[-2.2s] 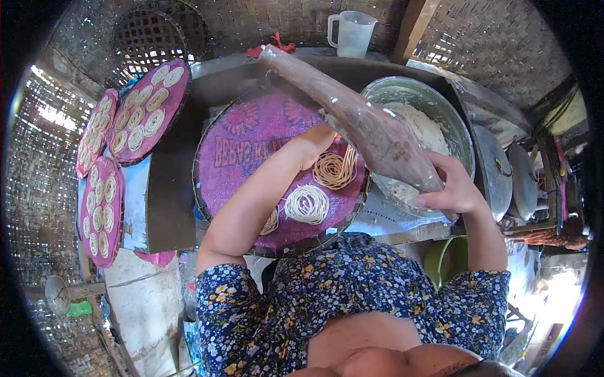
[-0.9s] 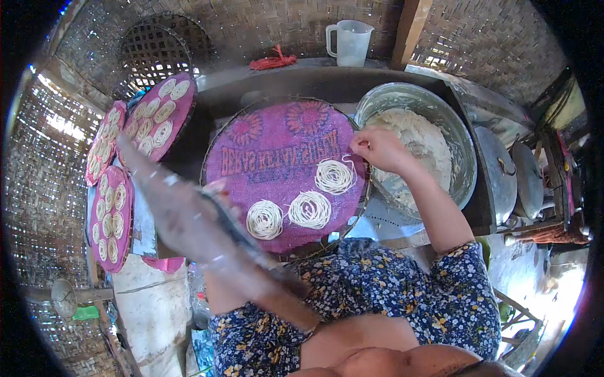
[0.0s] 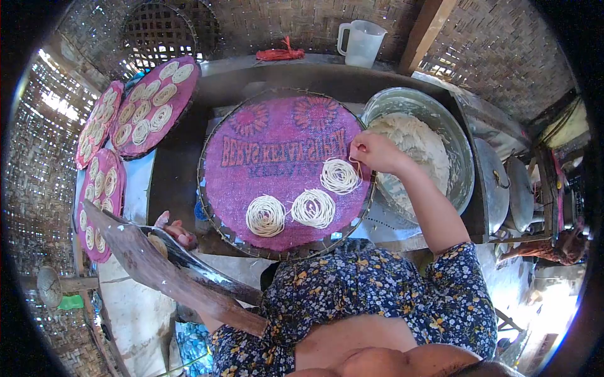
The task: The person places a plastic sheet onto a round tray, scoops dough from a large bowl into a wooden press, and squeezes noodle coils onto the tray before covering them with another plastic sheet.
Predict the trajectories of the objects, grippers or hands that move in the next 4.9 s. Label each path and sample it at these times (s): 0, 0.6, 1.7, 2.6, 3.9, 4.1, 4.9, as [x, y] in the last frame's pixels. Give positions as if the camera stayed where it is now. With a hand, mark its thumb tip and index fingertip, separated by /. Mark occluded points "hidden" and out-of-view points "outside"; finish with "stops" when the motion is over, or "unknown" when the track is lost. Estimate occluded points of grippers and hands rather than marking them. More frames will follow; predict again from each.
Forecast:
wooden press handle with white plunger: [165, 271] [164, 270] [166, 264] [279, 115] [278, 134] [277, 148] [317, 144]
wooden press handle with metal cylinder: [189, 261] [195, 264] [198, 262] [249, 146] [236, 145] [228, 156] [272, 142]
left hand: [166, 238]/[167, 214] [170, 231]/[170, 215] [153, 228]/[169, 217] [237, 145]/[238, 99] [128, 104]/[153, 109] [114, 113]/[141, 116] [311, 128]/[321, 132]
right hand: [354, 152]/[357, 151] [351, 145]/[351, 146] [343, 151]/[335, 152] [352, 183]/[315, 180] [362, 172]/[360, 157] [352, 187]/[350, 172] [380, 194]/[381, 178]

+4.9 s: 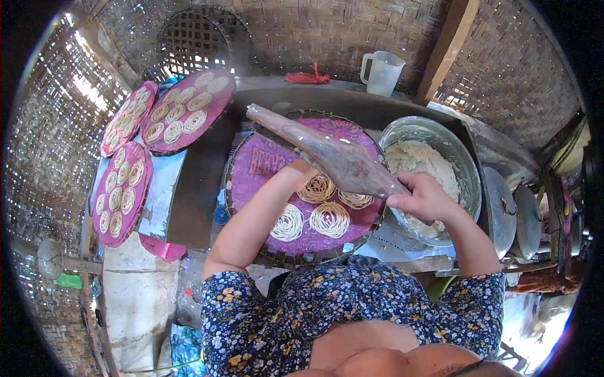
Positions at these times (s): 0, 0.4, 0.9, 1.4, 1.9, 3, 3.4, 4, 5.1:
wooden press handle with white plunger: [338, 158] [366, 124] [372, 126] [371, 135] [383, 129] [405, 149] [397, 141] [418, 125] [518, 174]
wooden press handle with metal cylinder: [300, 154] [338, 120] [354, 140] [355, 145] [358, 135] [385, 154] [372, 134] [397, 116] [454, 226]
left hand: [333, 147]/[341, 152] [325, 169]/[322, 162] [253, 52]/[303, 31] [276, 76]/[310, 62] [260, 55]/[301, 41] [308, 55]/[341, 61] [396, 126]/[398, 131] [375, 127]/[372, 138] [460, 176]/[453, 161]
right hand: [388, 203]/[390, 192] [399, 172]/[399, 178] [413, 149]/[402, 183] [406, 155]/[410, 180] [419, 156]/[422, 172] [433, 180]/[437, 189] [431, 176]/[433, 183] [442, 163]/[440, 171] [506, 187]/[530, 167]

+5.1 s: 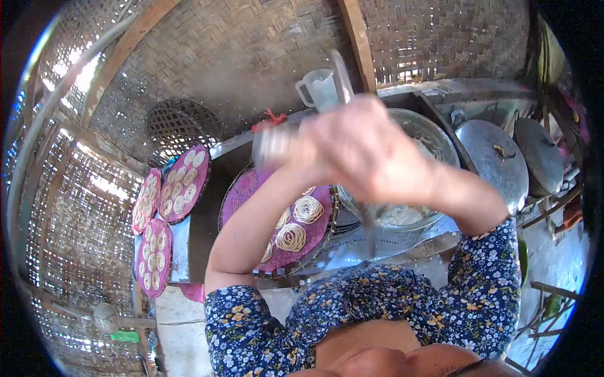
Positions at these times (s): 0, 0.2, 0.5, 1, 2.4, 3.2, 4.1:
wooden press handle with white plunger: [326, 146] [372, 145] [456, 168] [421, 167] [324, 190] [330, 212] [328, 217]
wooden press handle with metal cylinder: [368, 212] [361, 206] [346, 175] [353, 169] [238, 192] [250, 211] [253, 222]
wooden-handled dough spatula: [420, 200] [420, 200] [420, 200] [420, 200] [417, 182] [394, 188] [406, 212]
left hand: [350, 164]/[339, 154] [350, 200]/[344, 187] [346, 188]/[343, 173] [372, 182]/[371, 165] [272, 190]/[259, 171] [288, 219]/[274, 197] [290, 226]/[276, 208]
right hand: [336, 163]/[317, 135] [376, 184]/[366, 130] [455, 130]/[456, 98] [454, 156]/[457, 160] [432, 191]/[429, 189] [402, 194]/[405, 191] [414, 216]/[417, 215]

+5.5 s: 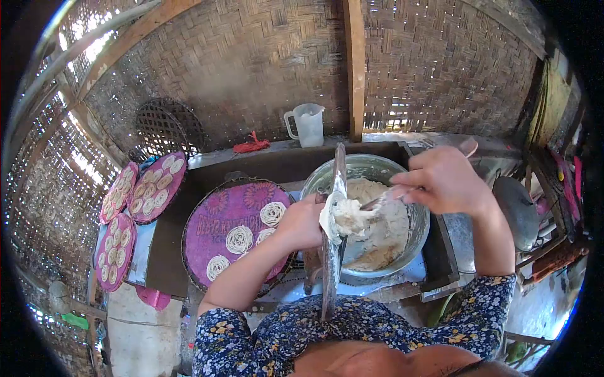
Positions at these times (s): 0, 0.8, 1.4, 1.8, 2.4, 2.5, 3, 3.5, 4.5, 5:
wooden press handle with white plunger: [312, 264] [320, 242] [324, 251] [318, 248] [327, 248] [324, 250] [335, 233] [338, 238] [334, 242] [331, 250]
wooden press handle with metal cylinder: [332, 221] [305, 186] [346, 207] [333, 203] [345, 203] [340, 204] [337, 185] [345, 190] [371, 193] [388, 214]
wooden-handled dough spatula: [392, 195] [374, 197] [414, 194] [386, 206] [407, 191] [408, 198] [384, 206] [388, 208] [428, 191] [426, 201]
left hand: [334, 228]/[333, 210] [317, 203]/[316, 185] [342, 225]/[335, 202] [325, 216]/[320, 201] [340, 218]/[333, 201] [335, 218]/[330, 204] [336, 192]/[330, 181] [345, 200]/[339, 183] [359, 209]/[341, 194] [373, 223]/[362, 206]
right hand: [408, 198]/[406, 182] [381, 207]/[386, 194] [421, 195]/[421, 189] [391, 211]/[386, 204] [385, 207]/[383, 200] [383, 211]/[378, 204] [380, 213]/[388, 204] [383, 208]/[392, 199] [434, 200]/[433, 197] [431, 204]/[440, 200]

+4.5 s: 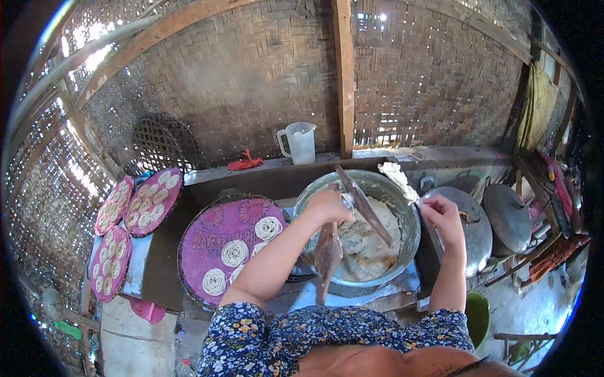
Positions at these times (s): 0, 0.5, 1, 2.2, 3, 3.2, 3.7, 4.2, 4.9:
wooden press handle with white plunger: [327, 253] [325, 261] [322, 255] [332, 213] [195, 251] [157, 314] [160, 335] [167, 345] [232, 249]
wooden press handle with metal cylinder: [361, 205] [379, 224] [363, 211] [264, 244] [181, 272] [190, 319] [171, 316] [168, 316] [213, 273]
round woven tray with purple liner: [234, 248] [234, 248] [234, 248] [234, 248] [234, 248] [234, 248] [233, 257] [236, 263] [205, 274]
wooden-handled dough spatula: [415, 198] [414, 207] [441, 203] [406, 245] stops
left hand: [351, 220]/[334, 207] [365, 233]/[354, 217] [350, 224]/[337, 210] [281, 261]/[277, 224] [198, 267]/[189, 245] [172, 307]/[162, 286] [186, 316]/[169, 300] [194, 326]/[168, 287] [237, 280]/[217, 254]
right hand: [422, 206]/[421, 205] [419, 210]/[427, 206] [452, 211]/[457, 202] [343, 247]/[327, 196] [240, 248]/[227, 188] [288, 207]/[294, 200] [289, 267]/[290, 273] [294, 241]/[294, 247] [277, 297]/[262, 288]

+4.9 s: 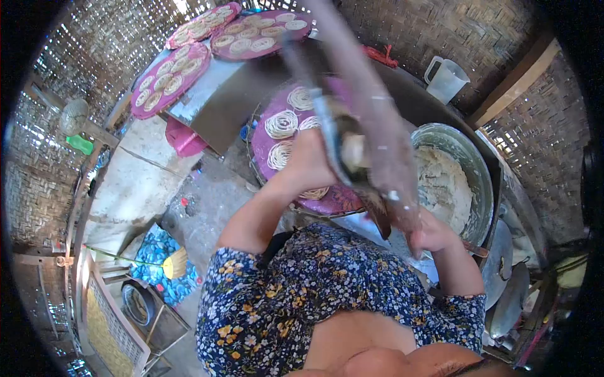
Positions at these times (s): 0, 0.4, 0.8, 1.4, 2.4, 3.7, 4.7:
wooden press handle with white plunger: [382, 137] [432, 158] [389, 156] [381, 161] [407, 180] [401, 112] [390, 107]
wooden press handle with metal cylinder: [335, 146] [377, 195] [360, 170] [344, 156] [374, 169] [372, 123] [354, 100]
left hand: [354, 171]/[350, 127] [320, 68]/[391, 17] [300, 59]/[327, 69] [260, 53]/[288, 74] [365, 83]/[408, 122] [289, 10]/[339, 2] [300, 26]/[312, 6]
right hand: [418, 232]/[377, 198] [460, 255]/[398, 237] [420, 209]/[398, 206] [423, 247]/[410, 217] [430, 259]/[425, 218] [435, 151]/[407, 178] [424, 159]/[419, 147]

